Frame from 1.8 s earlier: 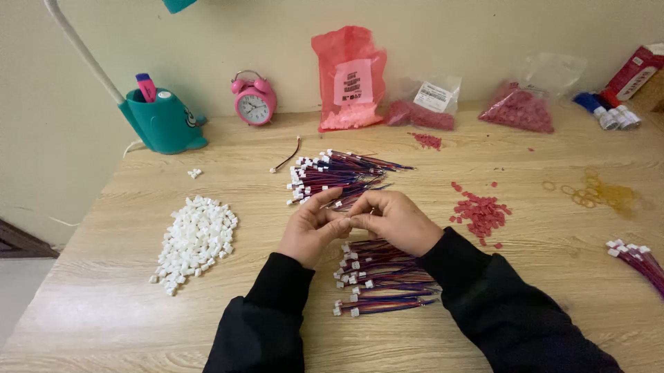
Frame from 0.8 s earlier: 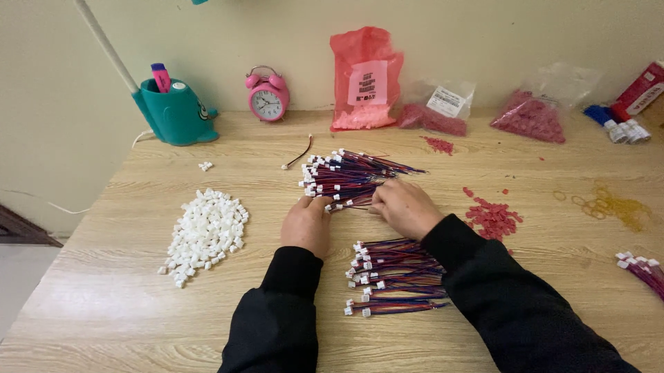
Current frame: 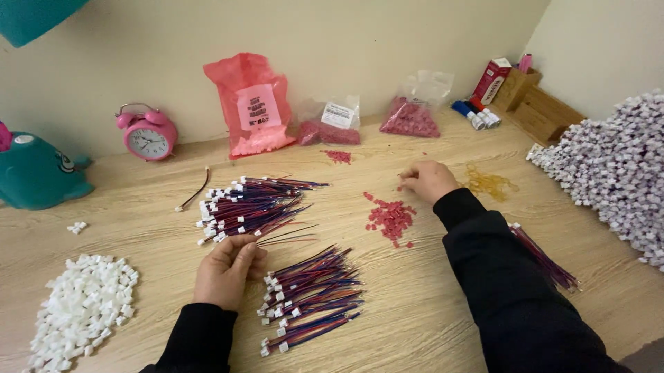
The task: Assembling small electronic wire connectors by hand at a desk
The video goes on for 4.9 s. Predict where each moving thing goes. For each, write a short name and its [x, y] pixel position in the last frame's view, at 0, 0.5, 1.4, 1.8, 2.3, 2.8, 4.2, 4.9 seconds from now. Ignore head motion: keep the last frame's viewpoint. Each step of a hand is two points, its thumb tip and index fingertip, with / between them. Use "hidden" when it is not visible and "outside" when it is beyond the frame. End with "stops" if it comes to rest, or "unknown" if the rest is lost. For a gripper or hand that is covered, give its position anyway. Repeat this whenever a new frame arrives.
red and blue wire lead with white connector: [278, 238] [277, 239] [258, 238] [252, 241] [248, 243] [247, 242] [259, 245] [305, 279]
small red plastic clip: hidden [389, 183] [255, 238] [246, 243] hidden hidden hidden hidden
left hand: [252, 246]/[256, 241] [256, 246]/[259, 238] [253, 246]/[258, 236] [249, 240]/[253, 236] [249, 240]/[254, 242] [247, 240]/[251, 246] [224, 238]/[226, 237] [235, 257]/[230, 252]
right hand: [404, 184]/[404, 182] [388, 180]/[394, 177] [257, 242]/[256, 229] [245, 246]/[244, 242] [245, 245]/[242, 240] [243, 246]/[240, 240] [255, 249]/[252, 246] [375, 188]/[378, 185]

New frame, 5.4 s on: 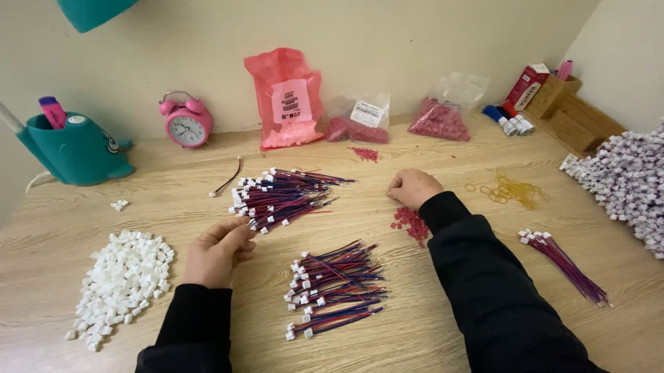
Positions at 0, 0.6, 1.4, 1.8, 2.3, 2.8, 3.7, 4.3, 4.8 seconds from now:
red and blue wire lead with white connector: [265, 220] [291, 216] [283, 229] [283, 230] [284, 228] [283, 228] [287, 238] [292, 236] [323, 266]
small red plastic clip: hidden [346, 177] [281, 230] hidden hidden hidden hidden hidden hidden
left hand: [249, 228]/[247, 221] [269, 227]/[268, 219] [279, 231]/[280, 224] [281, 230]/[280, 224] [280, 229]/[276, 219] [279, 232]/[274, 220] [285, 240]/[282, 225] [284, 237]/[278, 221] [274, 234]/[274, 223]
right hand: [388, 194]/[390, 192] [349, 179]/[345, 172] [282, 232]/[285, 226] [285, 232]/[282, 232] [282, 235]/[283, 225] [282, 235]/[282, 230] [282, 242]/[280, 238] [289, 237]/[283, 233] [315, 253]/[320, 258]

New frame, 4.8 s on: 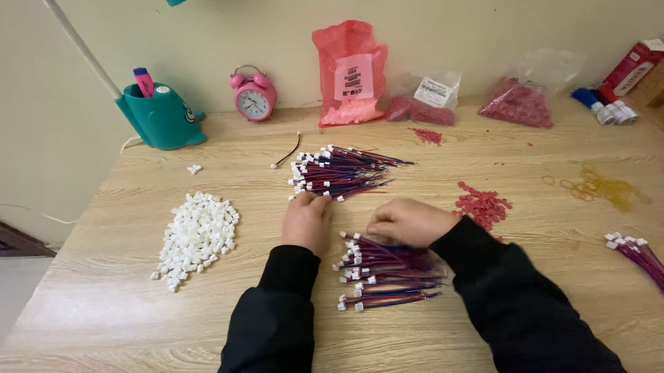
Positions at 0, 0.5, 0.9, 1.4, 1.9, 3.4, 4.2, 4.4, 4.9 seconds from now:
red and blue wire lead with white connector: hidden hidden [336, 177] [352, 190] [359, 192] [346, 200] [343, 204] stops
small red plastic clip: hidden hidden hidden [455, 183] hidden [344, 200] hidden hidden hidden
left hand: [328, 209]/[329, 198] [318, 215]/[321, 208] [320, 196]/[316, 184] [330, 199]/[329, 188] [341, 204]/[340, 194] [339, 202]/[337, 193] [338, 205]/[337, 193] stops
right hand: [369, 231]/[373, 236] [465, 178]/[467, 177] [455, 184]/[458, 182] [452, 209]/[451, 204] [441, 194]/[446, 195] [345, 202]/[344, 200] [345, 206]/[343, 200] [344, 205]/[341, 199] [344, 208]/[340, 204]

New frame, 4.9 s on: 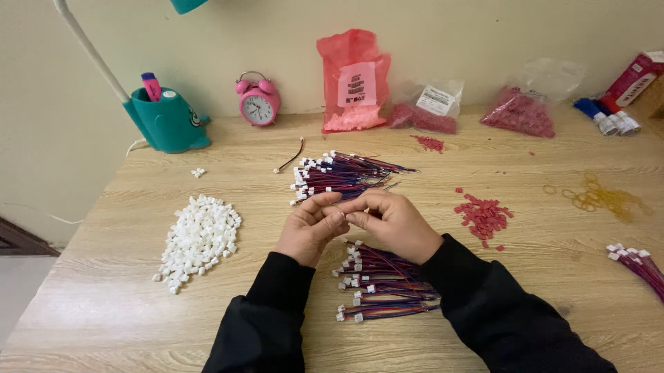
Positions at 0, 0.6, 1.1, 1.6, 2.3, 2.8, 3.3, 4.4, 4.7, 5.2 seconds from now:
red and blue wire lead with white connector: hidden hidden hidden [370, 202] [374, 209] [370, 220] [351, 225] [369, 212] stops
small red plastic clip: hidden hidden hidden [461, 190] [442, 176] [377, 219] [360, 227] [358, 221] [360, 218] hidden
left hand: [342, 215]/[339, 197] [346, 222]/[345, 197] [333, 217]/[333, 198] [351, 220]/[347, 208] [350, 213]/[350, 211] [357, 225]/[362, 220] [335, 226]/[344, 221] [356, 220]/[356, 218] stops
right hand: [346, 215]/[342, 212] [344, 221]/[343, 214] [431, 179]/[430, 174] [464, 186]/[466, 183] [446, 183]/[442, 175] [380, 224]/[374, 215] [362, 236]/[357, 227] [361, 226]/[356, 216] [365, 223]/[358, 212] [366, 220]/[359, 209]

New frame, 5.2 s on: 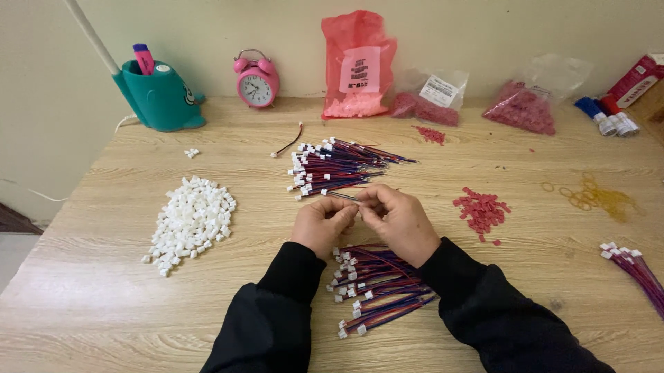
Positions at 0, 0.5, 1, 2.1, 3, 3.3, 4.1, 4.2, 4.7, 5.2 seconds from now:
left hand: [354, 208]/[353, 206] [348, 207]/[348, 205] [348, 202]/[350, 204] [342, 206]/[340, 195] stops
right hand: [365, 210]/[358, 197] [391, 196]/[387, 186] [359, 204]/[355, 192] [352, 211]/[348, 202] [355, 208]/[346, 203] [357, 208]/[349, 203] [355, 210]/[349, 205] stops

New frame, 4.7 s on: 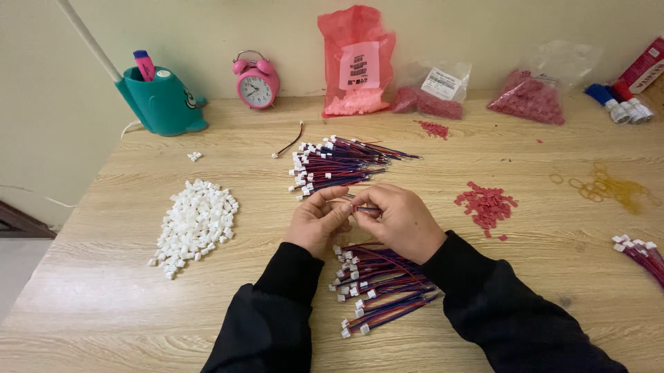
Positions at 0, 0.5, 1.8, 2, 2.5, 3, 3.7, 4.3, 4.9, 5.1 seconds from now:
red and blue wire lead with white connector: hidden hidden [347, 196] [360, 198] [355, 195] [362, 197] [360, 197] [357, 204] [361, 209] [364, 207]
small red plastic clip: hidden hidden hidden hidden hidden hidden [376, 186] [349, 205] [353, 207] [355, 208]
left hand: [349, 205]/[344, 191] [346, 206]/[340, 190] [326, 203]/[330, 189] [328, 202]/[337, 186] [327, 208]/[333, 203] [335, 208]/[342, 200] [345, 206]/[344, 192] [347, 208]/[342, 190] stops
right hand: [353, 212]/[352, 203] [352, 212]/[347, 202] [374, 197]/[371, 203] [444, 171]/[440, 172] [457, 198]/[459, 193] [453, 199]/[459, 196] [382, 190]/[375, 181] [350, 209]/[350, 203] stops

